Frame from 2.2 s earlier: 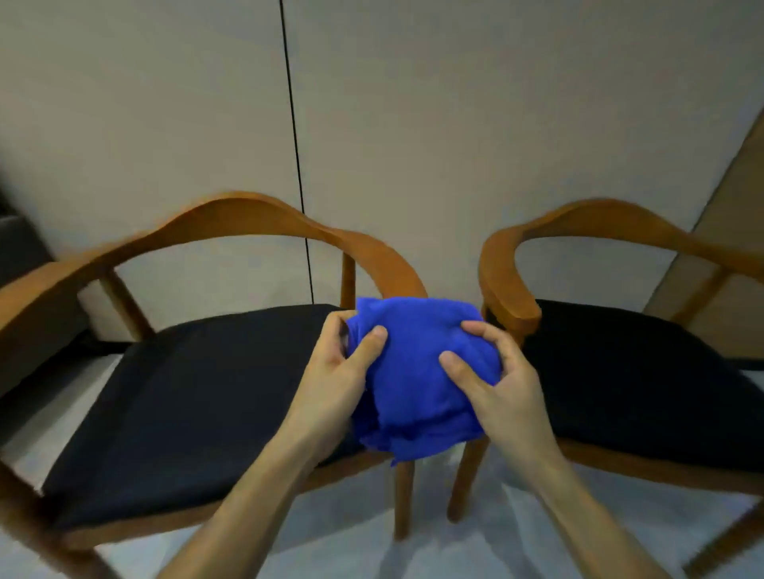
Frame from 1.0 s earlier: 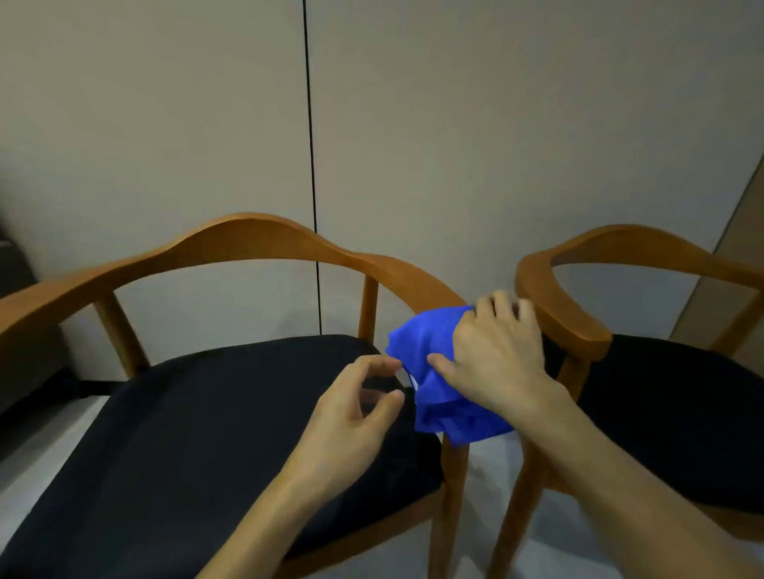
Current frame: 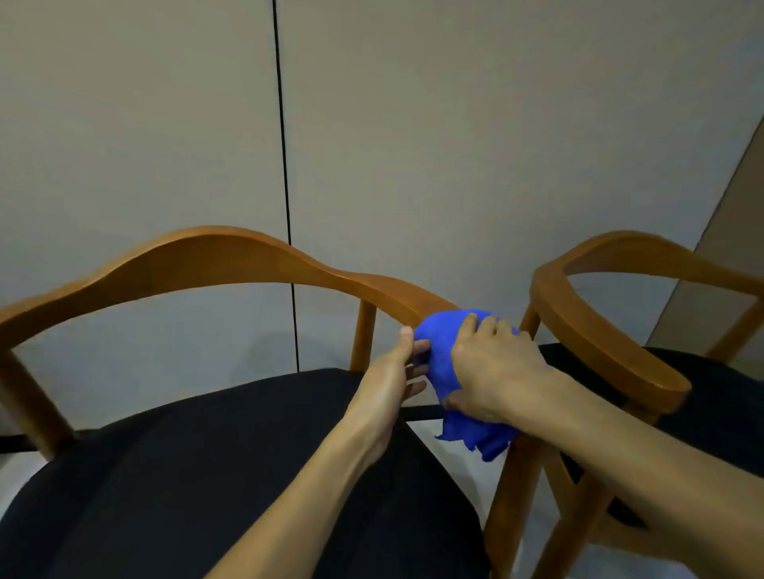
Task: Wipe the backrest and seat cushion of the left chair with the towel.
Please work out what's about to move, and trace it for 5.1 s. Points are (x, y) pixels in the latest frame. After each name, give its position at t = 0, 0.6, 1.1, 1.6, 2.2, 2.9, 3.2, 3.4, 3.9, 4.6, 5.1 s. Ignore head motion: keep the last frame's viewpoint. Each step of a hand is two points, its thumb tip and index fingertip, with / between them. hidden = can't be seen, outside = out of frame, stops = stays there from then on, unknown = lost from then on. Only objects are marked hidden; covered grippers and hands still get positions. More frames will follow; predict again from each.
blue towel: (466, 380) (380, 308) (300, 276) (205, 256) (75, 309) outside outside outside outside outside (126, 288)
left hand: (410, 327)/(435, 341) (314, 297)/(336, 296) (231, 278)/(251, 274) (134, 268)/(151, 258) outside outside unknown
right hand: (443, 396)/(471, 320) (359, 320)/(378, 273) (279, 294)/(295, 241) (191, 296)/(160, 223) (39, 362)/outside outside unknown

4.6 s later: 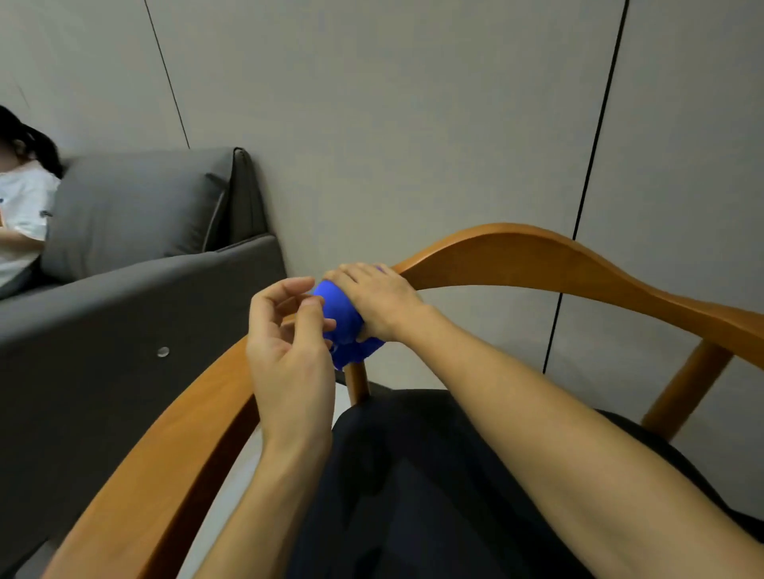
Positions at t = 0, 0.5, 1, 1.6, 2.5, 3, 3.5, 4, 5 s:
blue towel: (344, 320) (428, 276) (594, 293) outside outside hidden outside outside outside
left hand: (310, 299)/(308, 278) (385, 276)/(389, 263) (485, 274)/(490, 264) (730, 349)/(732, 323) unknown
right hand: (357, 335)/(328, 276) (449, 293)/(424, 238) (604, 320)/(627, 264) outside unknown

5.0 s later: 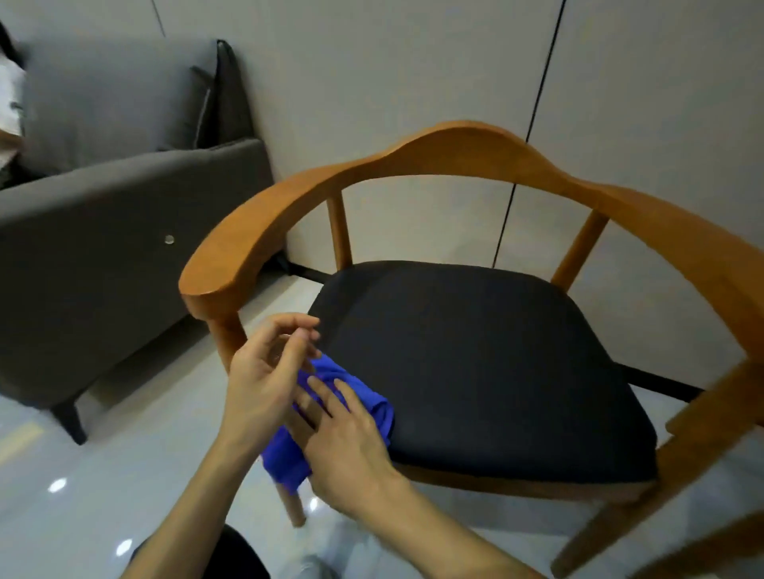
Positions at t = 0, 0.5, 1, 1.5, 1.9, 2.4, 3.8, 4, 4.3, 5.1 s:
blue towel: (327, 418) (526, 435) (603, 409) (562, 314) (538, 287) (423, 271) (327, 418) (339, 384) (384, 298) (421, 311)
left hand: (304, 333)/(318, 324) (374, 345)/(388, 338) (446, 383)/(455, 378) (463, 318)/(475, 311) (449, 291)/(458, 285) (387, 276)/(394, 268) (330, 284)/(340, 275) (332, 284)/(342, 274) (349, 279)/(357, 270) (388, 299)/(395, 293)
right hand: (309, 464)/(287, 395) (528, 480)/(502, 416) (584, 411)/(598, 369) (551, 318)/(546, 304) (512, 279)/(527, 272) (403, 273)/(411, 258) (333, 446)/(289, 430) (349, 394)/(306, 380) (396, 309)/(365, 289) (421, 317)/(408, 292)

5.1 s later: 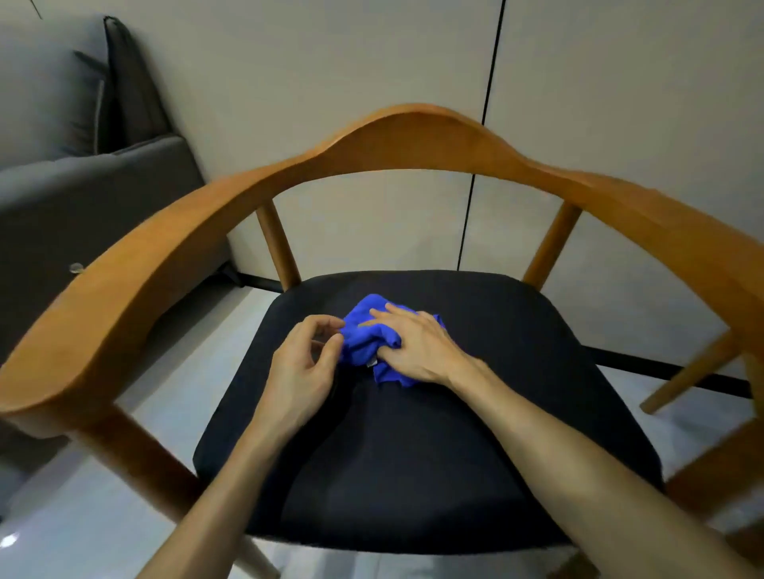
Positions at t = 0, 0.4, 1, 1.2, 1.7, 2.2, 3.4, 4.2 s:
blue towel: (382, 338) (393, 466) (415, 348) (427, 305) (472, 282) (498, 330) (500, 465) (328, 513)
left hand: (338, 336)/(346, 327) (353, 403)/(366, 410) (379, 348)/(390, 344) (403, 319)/(409, 313) (430, 299)/(436, 297) (463, 330)/(470, 325) (453, 472)/(464, 452) (279, 444)/(294, 437)
right hand: (383, 346)/(365, 316) (405, 485)/(362, 441) (426, 366)/(397, 331) (438, 314)/(418, 287) (477, 285)/(478, 267) (502, 344)/(483, 310) (505, 494)/(481, 434) (303, 565)/(300, 479)

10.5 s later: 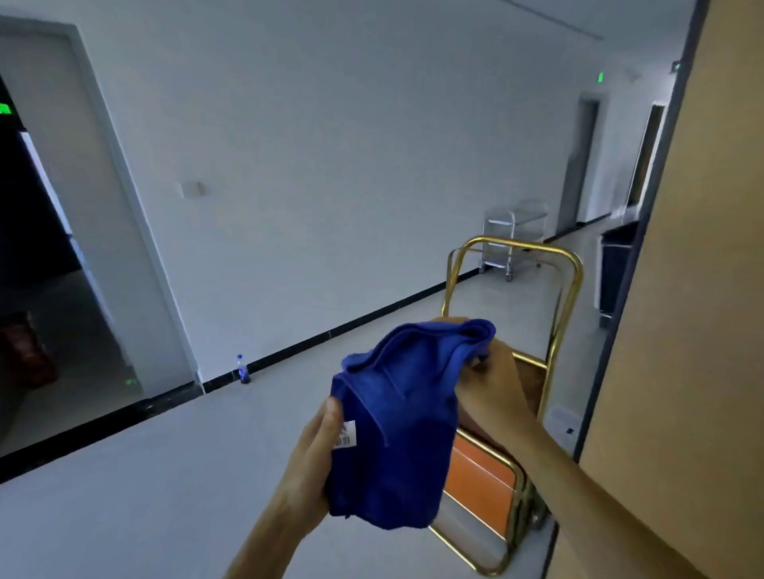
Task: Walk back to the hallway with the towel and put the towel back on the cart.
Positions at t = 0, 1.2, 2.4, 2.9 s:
blue towel: (400, 420) (471, 242) (482, 267) (482, 270)
left hand: (346, 388)/(369, 388) (461, 206)/(462, 222) (489, 240)/(490, 250) (489, 243)/(490, 254)
right hand: (445, 360)/(443, 368) (494, 201)/(495, 203) (490, 239)/(494, 259) (495, 236)/(503, 256)

